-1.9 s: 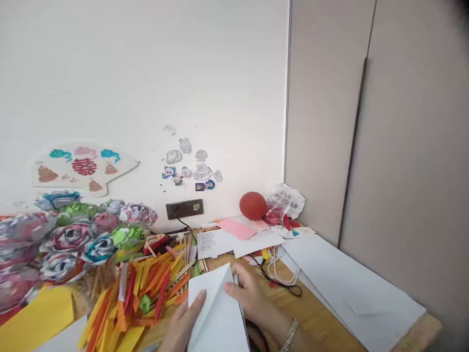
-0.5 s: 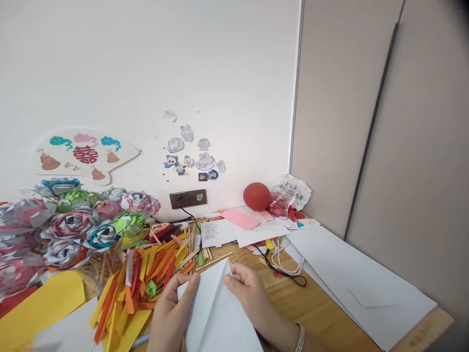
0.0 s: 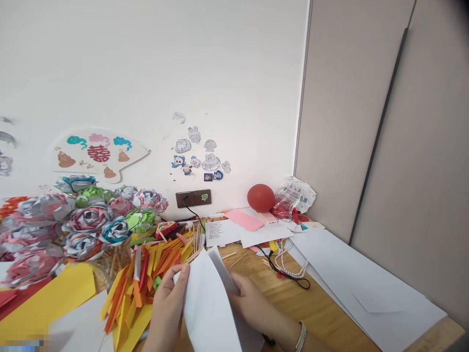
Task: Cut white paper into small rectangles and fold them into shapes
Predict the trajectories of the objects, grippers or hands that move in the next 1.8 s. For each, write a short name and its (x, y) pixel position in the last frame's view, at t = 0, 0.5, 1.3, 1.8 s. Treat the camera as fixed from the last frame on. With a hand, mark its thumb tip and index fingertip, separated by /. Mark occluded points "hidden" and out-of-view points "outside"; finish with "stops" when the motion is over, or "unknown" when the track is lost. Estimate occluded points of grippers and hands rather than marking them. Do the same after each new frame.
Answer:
creased white paper sheet: (214, 306) (219, 287) (225, 289) (264, 324)
left hand: (192, 263)/(190, 271) (192, 265)/(194, 261) (205, 284)/(204, 276) outside/(242, 320)
right hand: (219, 288)/(213, 287) (243, 257)/(240, 248) (252, 268)/(245, 260) (253, 282)/(259, 292)

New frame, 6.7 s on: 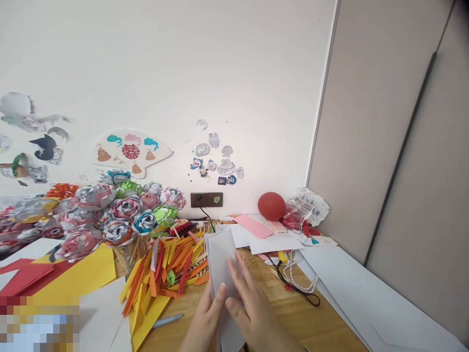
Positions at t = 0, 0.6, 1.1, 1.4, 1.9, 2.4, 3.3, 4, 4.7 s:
creased white paper sheet: (226, 279) (235, 292) (245, 298) (243, 307) (236, 316) (231, 319) (229, 323) (229, 328) (225, 330)
left hand: (226, 281)/(229, 270) (227, 279)/(225, 272) (233, 286)/(232, 275) (229, 280)/(230, 267) (222, 274)/(219, 259) (218, 266)/(217, 263) (215, 266)/(215, 274) (226, 273)/(226, 274) (220, 275)/(225, 274)
right hand: (227, 301)/(229, 262) (240, 272)/(239, 263) (252, 266)/(250, 252) (248, 269)/(247, 255) (240, 275)/(238, 265) (234, 283)/(230, 273) (234, 280)/(230, 274) (241, 272)/(238, 281) unknown

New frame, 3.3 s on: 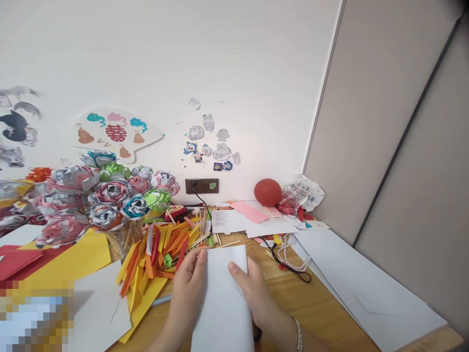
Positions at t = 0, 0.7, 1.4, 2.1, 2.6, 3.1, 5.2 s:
creased white paper sheet: (224, 301) (225, 305) (221, 306) (203, 297) (193, 287) (193, 279) (214, 256)
left hand: (210, 249)/(210, 257) (222, 256)/(222, 256) (215, 258)/(220, 257) (198, 246)/(202, 244) (181, 240)/(184, 237) (178, 234)/(185, 243) (209, 257)/(219, 252)
right hand: (229, 262)/(226, 256) (236, 254)/(233, 263) unknown

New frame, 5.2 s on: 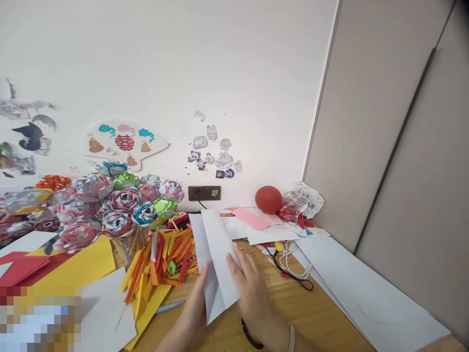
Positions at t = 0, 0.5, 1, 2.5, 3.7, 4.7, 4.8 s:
creased white paper sheet: (218, 262) (216, 258) (213, 261) (216, 259) (235, 241) (233, 237) (234, 237)
left hand: (213, 263)/(223, 258) (215, 267)/(222, 262) (214, 263)/(230, 265) (213, 262)/(221, 261) (237, 276)/(230, 281) (228, 266)/(224, 271) (228, 267)/(224, 272)
right hand: (239, 274)/(228, 254) (224, 288)/(214, 265) (218, 299)/(205, 282) (227, 274)/(225, 266) (240, 259)/(242, 250) (240, 265)/(236, 265) (241, 265)/(237, 265)

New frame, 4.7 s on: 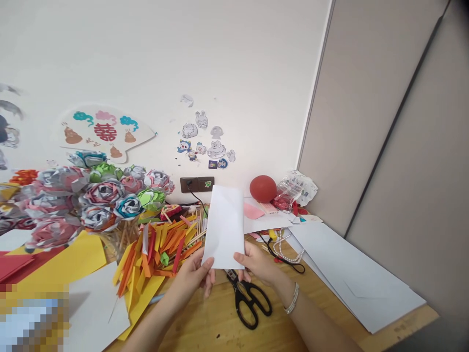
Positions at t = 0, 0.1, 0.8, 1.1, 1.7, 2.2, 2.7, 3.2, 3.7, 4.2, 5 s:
creased white paper sheet: (225, 228) (226, 228) (234, 230) (233, 234) (230, 252) (227, 274) (225, 290) (218, 297) (222, 297) (205, 274) (213, 245)
left hand: (220, 257)/(217, 261) (220, 257)/(217, 262) (223, 262)/(219, 270) (223, 265)/(219, 276) (224, 269)/(223, 281) (223, 260)/(226, 271) (216, 253)/(220, 260) (217, 253)/(218, 263) (218, 256)/(219, 270) (188, 244)/(180, 265) (198, 248)/(199, 243)
right hand: (233, 255)/(229, 255) (234, 255)/(230, 255) (241, 248)/(236, 251) (243, 247)/(238, 252) (241, 254)/(239, 260) (238, 253)/(234, 261) (233, 256)/(230, 265) (236, 248)/(236, 265) (241, 244)/(245, 261) (230, 253)/(228, 239) (232, 256)/(225, 252)

